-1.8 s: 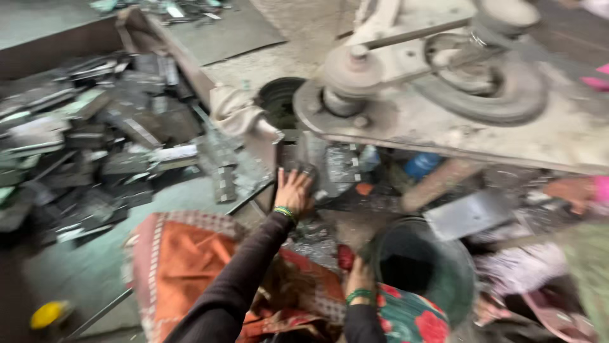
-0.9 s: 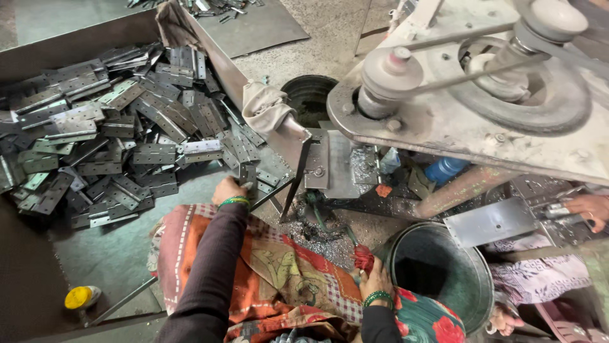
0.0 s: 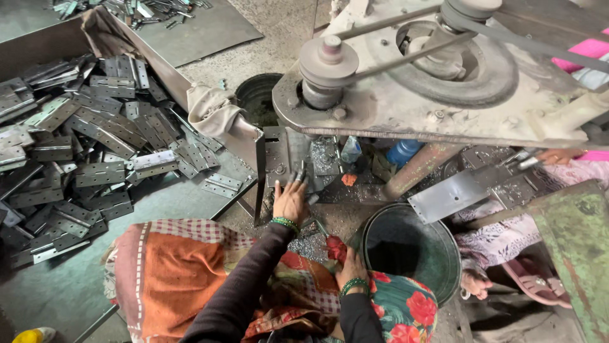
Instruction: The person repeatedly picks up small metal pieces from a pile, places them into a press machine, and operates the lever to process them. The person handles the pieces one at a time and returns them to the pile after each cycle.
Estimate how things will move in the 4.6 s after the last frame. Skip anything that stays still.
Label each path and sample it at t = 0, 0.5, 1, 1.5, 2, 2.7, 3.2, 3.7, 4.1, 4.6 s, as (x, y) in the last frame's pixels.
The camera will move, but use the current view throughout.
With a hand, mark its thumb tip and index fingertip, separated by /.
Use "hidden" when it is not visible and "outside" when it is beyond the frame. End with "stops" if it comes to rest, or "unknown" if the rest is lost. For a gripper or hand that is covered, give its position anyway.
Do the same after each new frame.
lever with red cloth-wrapped handle: (336, 249) (341, 245) (343, 241) (343, 234) (342, 238) (342, 238) (338, 248) (339, 249) (342, 243) (344, 241)
steel hinge: (298, 178) (303, 167) (299, 163) (297, 158) (295, 151) (299, 168) (313, 191) (307, 178) (299, 169) (298, 165)
left hand: (297, 198)/(306, 174) (306, 186)/(300, 170) (304, 174)/(303, 164) (297, 180)/(302, 162) (303, 167)/(302, 156) (316, 190)/(302, 167) (308, 193)/(316, 178) (312, 194)/(308, 174) (307, 186)/(303, 173) (304, 181)/(302, 170)
right hand: (337, 266)/(347, 247) (340, 259)/(351, 243) (343, 256)/(356, 245) (343, 252)/(358, 238) (342, 251)/(357, 238) (341, 252)/(356, 238) (340, 264)/(350, 244) (339, 267)/(352, 247) (345, 260)/(357, 246) (351, 262)/(360, 245)

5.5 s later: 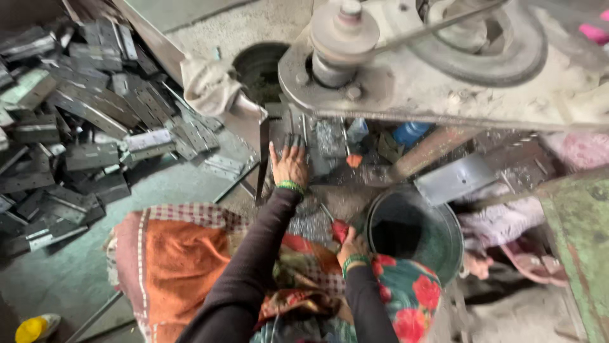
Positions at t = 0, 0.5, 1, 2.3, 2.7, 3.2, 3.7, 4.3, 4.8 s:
lever with red cloth-wrapped handle: (340, 231) (338, 230) (345, 227) (344, 230) (342, 230) (343, 230) (343, 216) (344, 216) (340, 225)
steel hinge: (296, 135) (295, 131) (299, 153) hidden hidden hidden hidden hidden hidden
steel hinge: (224, 166) (224, 166) (224, 166) (221, 158) (216, 170) (298, 165) (302, 157) (298, 152) (297, 149)
left hand: (301, 163)/(300, 147) (300, 149)/(301, 134) (309, 167)/(304, 144) (219, 158)/(209, 151) (211, 168)/(203, 166) (296, 175)/(285, 171) (304, 169)/(304, 150) (304, 167)/(302, 157) (300, 164)/(302, 153)
right hand: (342, 247)/(353, 227) (337, 240)/(348, 225) (353, 238)/(360, 224) (352, 242)/(359, 234) (350, 243)/(358, 234) (351, 241)/(358, 232) (337, 229)/(355, 216) (340, 232)/(357, 219) (341, 237)/(354, 218)

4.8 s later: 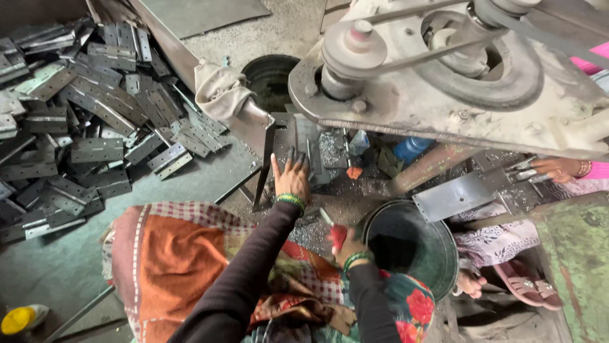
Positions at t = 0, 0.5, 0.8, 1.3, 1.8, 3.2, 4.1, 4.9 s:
steel hinge: (300, 157) (300, 151) (298, 140) (298, 138) (298, 139) (300, 159) (299, 166) (301, 149)
left hand: (301, 172)/(304, 162) (302, 165)/(304, 157) (300, 154)/(303, 143) (300, 145)/(304, 135) (314, 161)/(305, 138) (313, 177)/(303, 158) (303, 178)/(304, 162) (303, 169)/(304, 152)

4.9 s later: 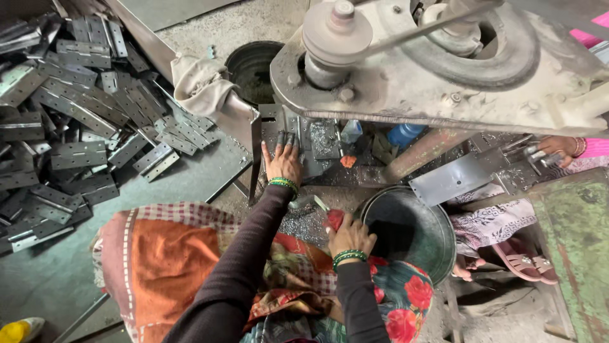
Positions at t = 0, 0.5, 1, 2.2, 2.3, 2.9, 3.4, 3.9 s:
steel hinge: (290, 139) (289, 133) (287, 126) hidden hidden hidden hidden hidden
steel hinge: (156, 162) (156, 162) (156, 162) (151, 145) (156, 145) (296, 164) (297, 155) (290, 147)
left hand: (294, 159)/(294, 142) (292, 152)/(295, 136) (290, 155)/(294, 143) (168, 152)/(169, 153) (180, 156)/(180, 155) (296, 192)/(310, 164) (307, 171)/(296, 151) (301, 164)/(295, 145)

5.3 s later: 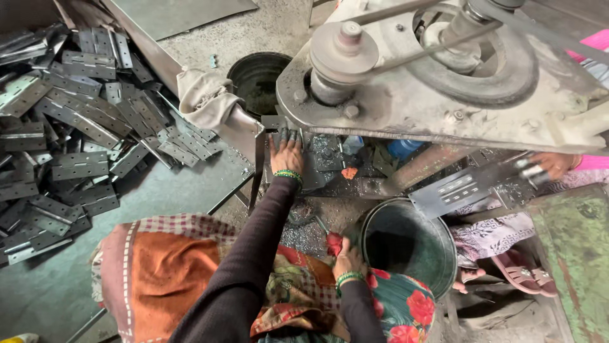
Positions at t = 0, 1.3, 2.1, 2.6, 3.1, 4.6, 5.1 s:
steel hinge: (289, 136) (295, 187) (304, 172) (292, 156) (293, 152) (292, 146) (289, 141)
left hand: (295, 146)/(300, 130) (292, 200)/(295, 182) (310, 184)/(310, 166) (299, 168)/(296, 154) (293, 169)/(297, 147) stops

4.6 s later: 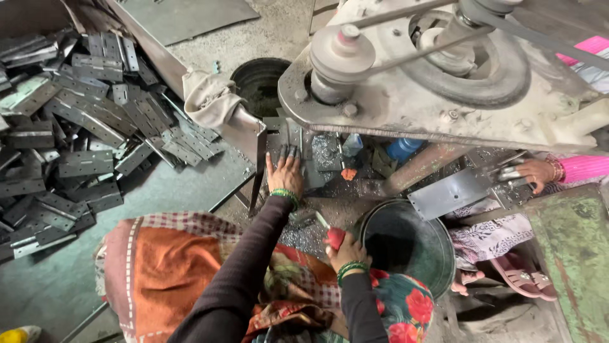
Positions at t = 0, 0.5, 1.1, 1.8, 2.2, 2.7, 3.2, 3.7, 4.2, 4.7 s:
lever with red cloth-wrapped handle: (335, 237) (332, 245) (334, 242) (344, 248) (341, 244) (333, 239) stops
steel hinge: hidden hidden (200, 138) (195, 139) (208, 156) (209, 164) (219, 174) (221, 173) (234, 174) (295, 166)
left hand: (294, 174)/(296, 157) (294, 171)/(296, 153) (279, 194)/(286, 177) (210, 157)/(212, 146) (213, 165)/(213, 162) (204, 164)/(208, 163) (211, 181)/(222, 164) (209, 176)/(219, 167) (219, 170)/(222, 165) (297, 167)/(287, 155)
right hand: (330, 248)/(349, 233) (332, 259)/(343, 238) (332, 254)/(343, 239) (343, 259)/(354, 242) (339, 256)/(350, 239) (332, 253)/(344, 237) stops

